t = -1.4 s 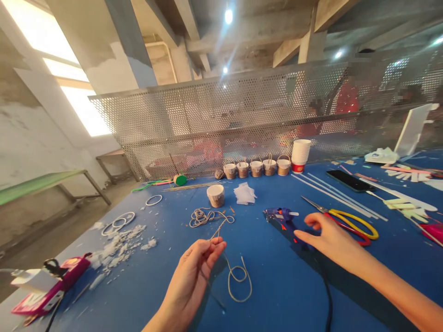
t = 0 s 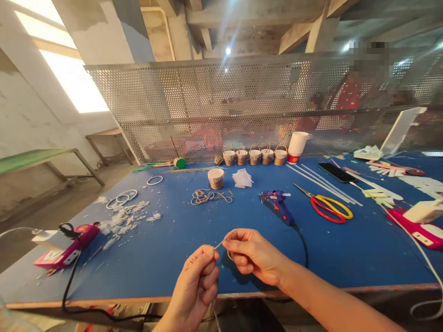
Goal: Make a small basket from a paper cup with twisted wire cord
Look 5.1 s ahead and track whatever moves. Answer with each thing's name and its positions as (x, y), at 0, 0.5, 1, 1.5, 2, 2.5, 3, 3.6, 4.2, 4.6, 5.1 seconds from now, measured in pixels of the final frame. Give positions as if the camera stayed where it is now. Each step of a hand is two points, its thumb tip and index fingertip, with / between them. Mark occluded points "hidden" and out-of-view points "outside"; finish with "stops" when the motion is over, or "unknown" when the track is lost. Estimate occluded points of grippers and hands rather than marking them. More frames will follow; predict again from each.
wire wrapped with twine cord: (220, 245) (224, 263) (212, 250) (221, 266) (211, 254) (219, 268) (212, 260) (221, 285) (225, 224) (228, 220) (228, 204)
left hand: (213, 249)/(212, 261) (218, 263)/(213, 279) (204, 255)/(207, 266) (213, 268)/(211, 282) (204, 260)/(205, 271) (212, 270)/(212, 285) (206, 265)/(207, 277) (215, 285)/(207, 304) (219, 223)/(219, 235) (225, 213)/(222, 226) (225, 204)/(224, 215)
right hand: (222, 245)/(227, 246) (229, 254)/(228, 258) (220, 253)/(215, 260) (223, 261)/(224, 261) (220, 255)/(215, 263) (218, 260)/(218, 261) (217, 263)/(219, 273) (223, 277)/(226, 285) (230, 226)/(226, 232) (231, 214)/(229, 218) (232, 210)/(229, 215)

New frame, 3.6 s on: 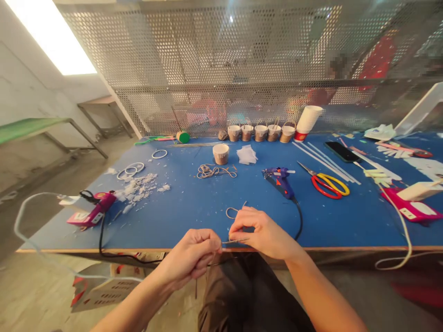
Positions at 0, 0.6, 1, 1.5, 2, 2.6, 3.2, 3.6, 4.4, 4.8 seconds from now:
wire wrapped with twine cord: (227, 241) (230, 195) (233, 192) (232, 178) (237, 193) (232, 182) (230, 203) (229, 182) (232, 203) (229, 181)
left hand: (223, 241)/(217, 254) (225, 194)/(225, 204) (231, 185)/(228, 196) (231, 178)/(228, 187) (236, 190)/(230, 197) (232, 179)/(228, 188) (228, 200)/(223, 208) (228, 181)/(224, 189) (233, 202)/(226, 212) (227, 180)/(224, 189)
right hand: (228, 236)/(231, 241) (234, 197)/(231, 202) (236, 186)/(234, 190) (237, 184)/(234, 188) (235, 189)/(236, 191) (234, 186)/(230, 190) (233, 199)/(232, 202) (233, 186)/(229, 190) (233, 201)/(233, 203) (234, 186)/(230, 191)

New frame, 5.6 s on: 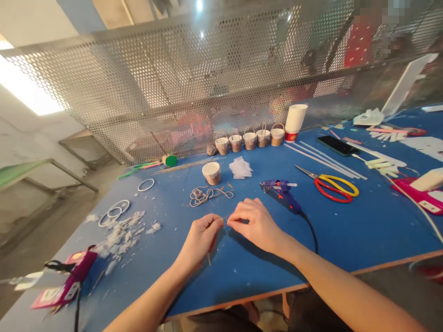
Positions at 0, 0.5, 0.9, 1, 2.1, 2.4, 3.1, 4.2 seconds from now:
blue hot glue gun: (281, 194) (281, 194) (281, 194) (281, 194) (281, 194) (281, 194) (271, 189) (257, 212)
wire wrapped with twine cord: (226, 225) (227, 212) (229, 211) (229, 209) (241, 219) (240, 227) (237, 224) (234, 221)
left hand: (224, 219)/(223, 231) (224, 215)/(225, 221) (225, 214)/(227, 220) (225, 214)/(228, 220) (228, 214)/(231, 222) (222, 210)/(226, 213) (223, 208)/(227, 211) (223, 211)/(230, 216)
right hand: (228, 223)/(229, 228) (231, 219)/(228, 224) (238, 208)/(233, 204) (237, 204)/(233, 200) (235, 203)/(234, 205) (275, 201)/(271, 199) (263, 197)/(265, 208) (251, 217)/(252, 228)

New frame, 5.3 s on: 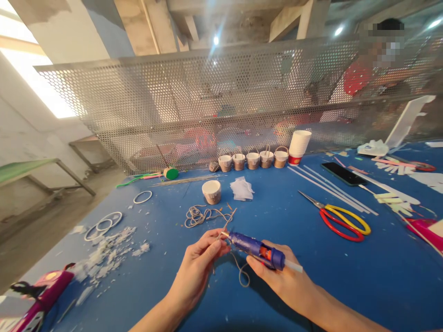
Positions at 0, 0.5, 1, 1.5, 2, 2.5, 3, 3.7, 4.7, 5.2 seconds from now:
blue hot glue gun: (258, 250) (263, 245) (278, 209) (279, 215) stops
wire wrapped with twine cord: (233, 255) (234, 255) (232, 259) (236, 245) (227, 236) (232, 248) (225, 232) (220, 233) (226, 221) (243, 243)
left hand: (223, 240)/(229, 247) (221, 239)/(226, 248) (215, 235)/(218, 239) (223, 247)/(229, 256) (218, 243)/(222, 254) (230, 252)/(227, 268) (215, 239)/(220, 247) (213, 235)/(218, 243) (220, 225)/(223, 234) (233, 241)/(230, 251)
right hand: (250, 256)/(250, 268) (256, 248)/(256, 261) (273, 211)/(280, 218) (232, 247)/(228, 235) (228, 245)/(229, 246) (237, 243)/(237, 247) (225, 239)/(222, 242) (227, 240)/(223, 249) (230, 227)/(227, 235) (232, 236)/(235, 240)

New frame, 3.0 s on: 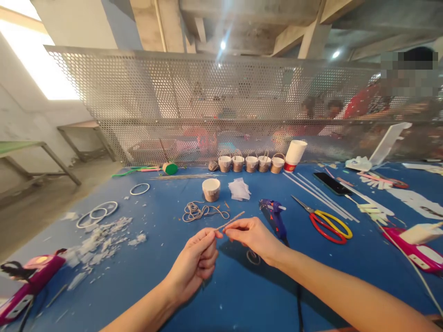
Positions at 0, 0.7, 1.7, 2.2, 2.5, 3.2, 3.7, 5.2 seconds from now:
wire wrapped with twine cord: (225, 226) (220, 227) (225, 217) (240, 237) (225, 227) (235, 237) (229, 224) (230, 225)
left hand: (216, 231)/(219, 239) (214, 227)/(217, 235) (220, 220)/(222, 228) (231, 236)/(228, 244) (223, 225)/(222, 232) (231, 241)/(228, 249) (226, 229)/(226, 235) (225, 231)/(225, 238)
right hand: (224, 232)/(221, 235) (226, 233)/(222, 242) (229, 222)/(225, 229) (230, 231)/(232, 235) (230, 226)/(230, 233) (232, 230)/(234, 235) (235, 231)/(230, 233) (230, 235)/(224, 240)

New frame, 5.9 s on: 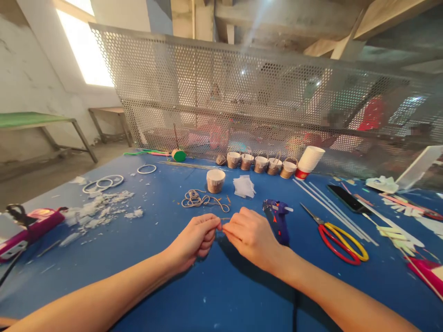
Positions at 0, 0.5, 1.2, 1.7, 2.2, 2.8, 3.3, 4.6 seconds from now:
blue hot glue gun: (278, 218) (278, 218) (278, 218) (278, 218) (278, 218) (282, 212) (259, 233) (258, 236)
wire wrapped with twine cord: (221, 224) (225, 211) (231, 220) (236, 220) (230, 220) (227, 219) (228, 212) (228, 213)
left hand: (222, 219)/(217, 230) (219, 213)/(218, 219) (223, 220)/(222, 231) (226, 222)/(230, 233) (219, 211)/(223, 221) (219, 210)/(221, 220) (221, 218)/(225, 226) (222, 218)/(227, 228)
right hand: (226, 228)/(227, 238) (226, 228)/(217, 230) (239, 212)/(237, 215) (250, 209)/(246, 213) (274, 220)/(280, 234) (270, 219)/(263, 221) (251, 240)/(248, 247) (250, 242)/(252, 254)

